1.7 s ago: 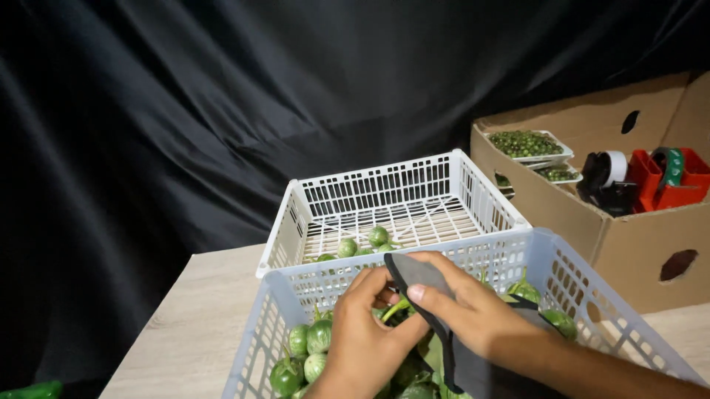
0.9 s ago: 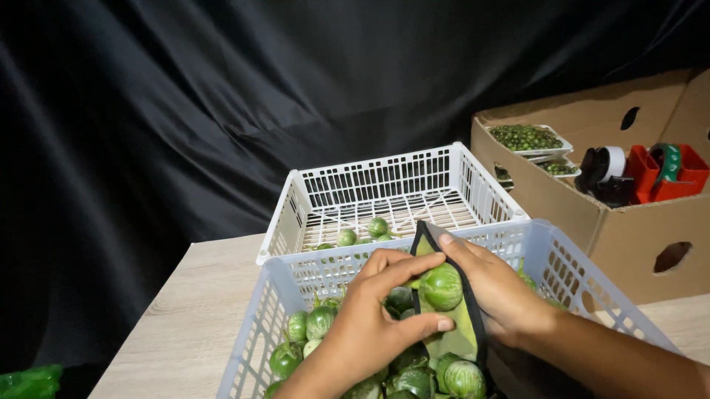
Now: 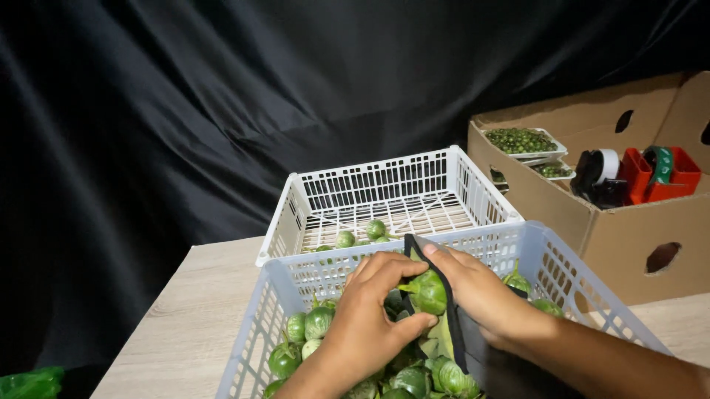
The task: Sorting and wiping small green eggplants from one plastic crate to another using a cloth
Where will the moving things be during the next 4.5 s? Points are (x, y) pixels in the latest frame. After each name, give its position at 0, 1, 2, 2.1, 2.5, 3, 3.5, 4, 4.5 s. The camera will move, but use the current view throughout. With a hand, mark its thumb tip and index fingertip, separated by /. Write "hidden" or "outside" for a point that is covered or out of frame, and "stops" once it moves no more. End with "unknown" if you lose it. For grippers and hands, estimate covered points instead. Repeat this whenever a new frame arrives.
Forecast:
grey and green cloth: (466, 338) (466, 325) (465, 331) (471, 331) (464, 323) (460, 340) (470, 328) (459, 333) (458, 336)
small green eggplant with long stem: (428, 292) (433, 286) (433, 288) (435, 286) (431, 273) (417, 287) (437, 287) (421, 277) (420, 275)
left hand: (431, 318)/(426, 266) (435, 308)/(411, 288) (437, 312)/(413, 284) (440, 310)/(418, 282) (421, 289)/(413, 286) (435, 308)/(418, 292) (448, 318)/(428, 264) (436, 305)/(406, 252) (428, 298)/(422, 265)
right hand: (427, 246)/(415, 244) (429, 240)/(419, 233) (430, 242)/(412, 248) (437, 237)/(419, 239) (441, 232)/(424, 224) (419, 256)/(410, 256) (432, 242)/(432, 252) (423, 246)/(396, 272) (434, 242)/(400, 276)

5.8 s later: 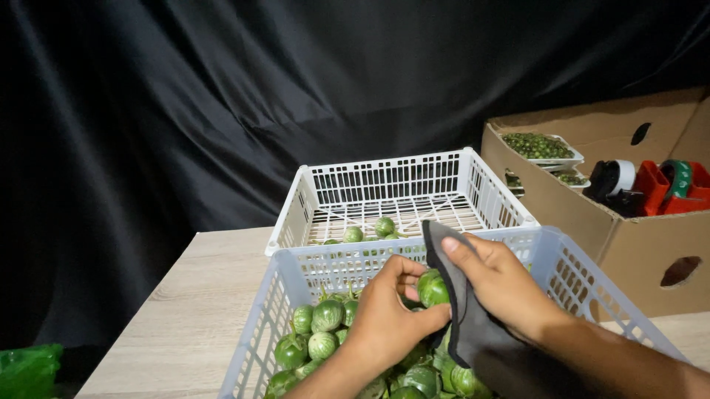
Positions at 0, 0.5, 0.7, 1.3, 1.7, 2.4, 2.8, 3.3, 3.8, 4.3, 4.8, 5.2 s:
grey and green cloth: (483, 327) (488, 312) (486, 322) (494, 319) (492, 313) (494, 335) (494, 325) (494, 336) (501, 334) (491, 334) (488, 331) (482, 328)
small green eggplant with long stem: (434, 288) (421, 274) (419, 273) (419, 271) (424, 265) (452, 285) (460, 285) (453, 272) (462, 284) (442, 272) stops
left hand: (446, 310)/(427, 278) (436, 297)/(412, 263) (427, 299)/(412, 257) (431, 295)/(412, 254) (429, 292)/(420, 247) (447, 313)/(452, 268) (449, 306)/(463, 264) (463, 314)/(440, 255) (455, 309)/(458, 259) (446, 295)/(429, 254) (450, 294)/(427, 263) (446, 293)/(438, 252)
right hand: (448, 242)/(436, 258) (472, 219)/(452, 220) (445, 241)/(436, 225) (454, 236)/(446, 232) (464, 224)/(438, 218) (451, 238)/(433, 259) (451, 235)/(437, 265) (449, 236)/(432, 237) (456, 234)/(442, 239) (439, 251)/(430, 233) (452, 239)/(439, 234) (452, 238)/(426, 256)

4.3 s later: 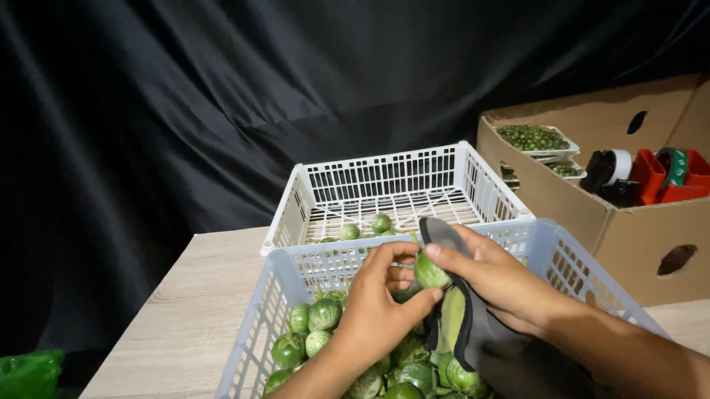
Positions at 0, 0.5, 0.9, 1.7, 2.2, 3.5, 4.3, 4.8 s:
grey and green cloth: (483, 330) (480, 328) (473, 325) (475, 332) (483, 341) (443, 324) (462, 332) (485, 328)
small green eggplant with long stem: (433, 269) (434, 271) (436, 269) (421, 253) (334, 217) hidden hidden (324, 237)
left hand: (437, 292)/(420, 252) (441, 292)/(417, 260) (436, 291)/(427, 249) (423, 280)/(410, 238) (345, 234)/(324, 210) (324, 225)/(322, 213) (331, 242)/(326, 232) (323, 318)/(333, 300)
right hand: (429, 248)/(421, 230) (442, 235)/(430, 231) (442, 235)/(417, 254) (441, 233)/(419, 290) (415, 321)/(419, 260) (445, 321)/(453, 324) (458, 304)/(441, 319) (442, 268)/(448, 272)

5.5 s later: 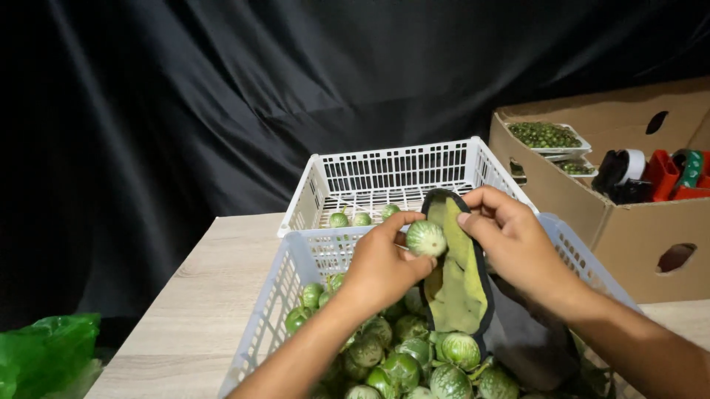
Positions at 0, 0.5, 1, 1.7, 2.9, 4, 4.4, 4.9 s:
grey and green cloth: (488, 297) (475, 313) (474, 326) (496, 312) (493, 314) (482, 313) (481, 313) (502, 310)
small striped green eggplant: (425, 239) (412, 248) (424, 253) (443, 262) (439, 256) (429, 259) (429, 260) (451, 265)
left hand: (431, 265)/(422, 222) (429, 260)/(416, 240) (421, 272)/(416, 259) (460, 294)/(430, 263) (444, 282)/(436, 230) (444, 280)/(426, 240) (446, 278)/(421, 251) (455, 290)/(452, 235)
right hand: (462, 214)/(452, 207) (433, 246)/(420, 224) (415, 263)/(410, 226) (449, 213)/(456, 246) (445, 219)/(431, 233) (444, 223)/(434, 223) (442, 222)/(446, 245) (458, 217)/(444, 220)

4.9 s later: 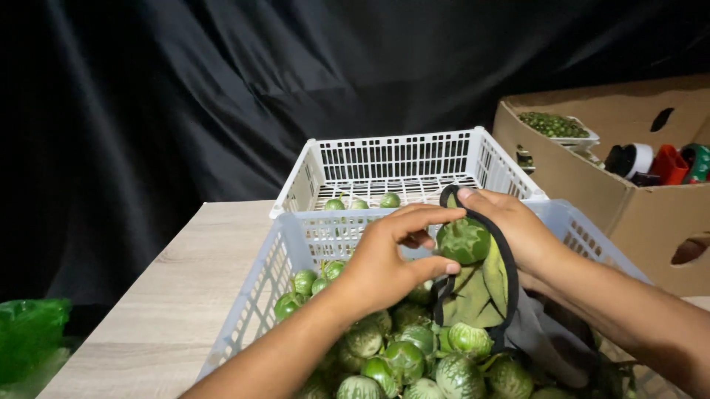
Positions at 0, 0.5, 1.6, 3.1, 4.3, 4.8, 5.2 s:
grey and green cloth: (510, 297) (500, 299) (507, 300) (495, 299) (500, 304) (499, 321) (503, 308)
small striped green eggplant: (463, 241) (447, 232) (439, 230) (435, 217) (442, 233) (422, 243) (445, 236)
left hand: (463, 270)/(463, 210) (456, 254)/(438, 210) (456, 247)/(429, 221) (429, 242)/(441, 196) (453, 262)/(437, 223) (436, 247)/(423, 235) (448, 262)/(437, 213)
right hand: (465, 197)/(449, 202) (462, 186)/(440, 191) (467, 182)/(447, 196) (456, 189)/(433, 194) (457, 198)/(434, 195) (427, 229)/(408, 194) (458, 196)/(441, 214)

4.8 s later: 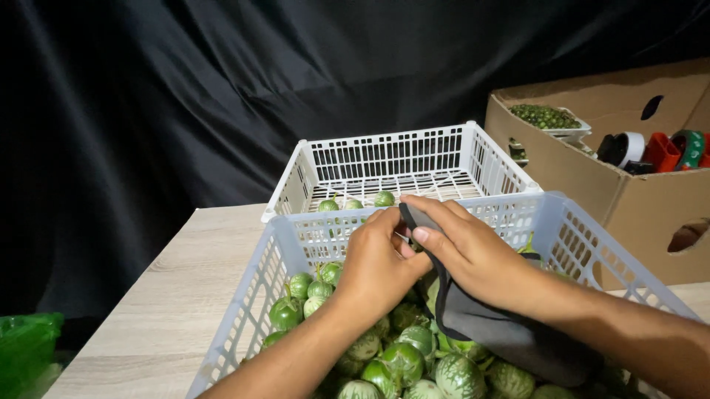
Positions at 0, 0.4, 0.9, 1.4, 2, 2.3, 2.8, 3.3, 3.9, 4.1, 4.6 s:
grey and green cloth: (494, 319) (498, 304) (501, 298) (493, 315) (499, 299) (499, 299) (485, 313) (488, 312) (498, 301) (501, 302) (490, 296)
small striped green eggplant: (414, 242) (436, 233) (440, 227) (440, 228) (441, 229) (438, 232) (413, 222) (418, 232) (436, 223) (433, 226) (426, 220)
left hand: (428, 245)/(414, 234) (440, 260)/(428, 211) (448, 258)/(430, 207) (423, 251)/(415, 218) (450, 259)/(431, 205) (458, 258)/(430, 207) (428, 240)/(406, 207) (437, 241)/(418, 217) (439, 253)/(432, 200) (439, 258)/(433, 203) (435, 241)/(417, 209)
right hand: (417, 228)/(397, 192) (449, 193)/(432, 212) (458, 185)/(435, 203) (413, 231)/(413, 204) (457, 185)/(435, 217) (455, 188)/(438, 212) (436, 209)/(413, 188) (435, 211)/(411, 194) (440, 184)/(428, 225) (442, 179)/(427, 214) (438, 195)/(438, 201)

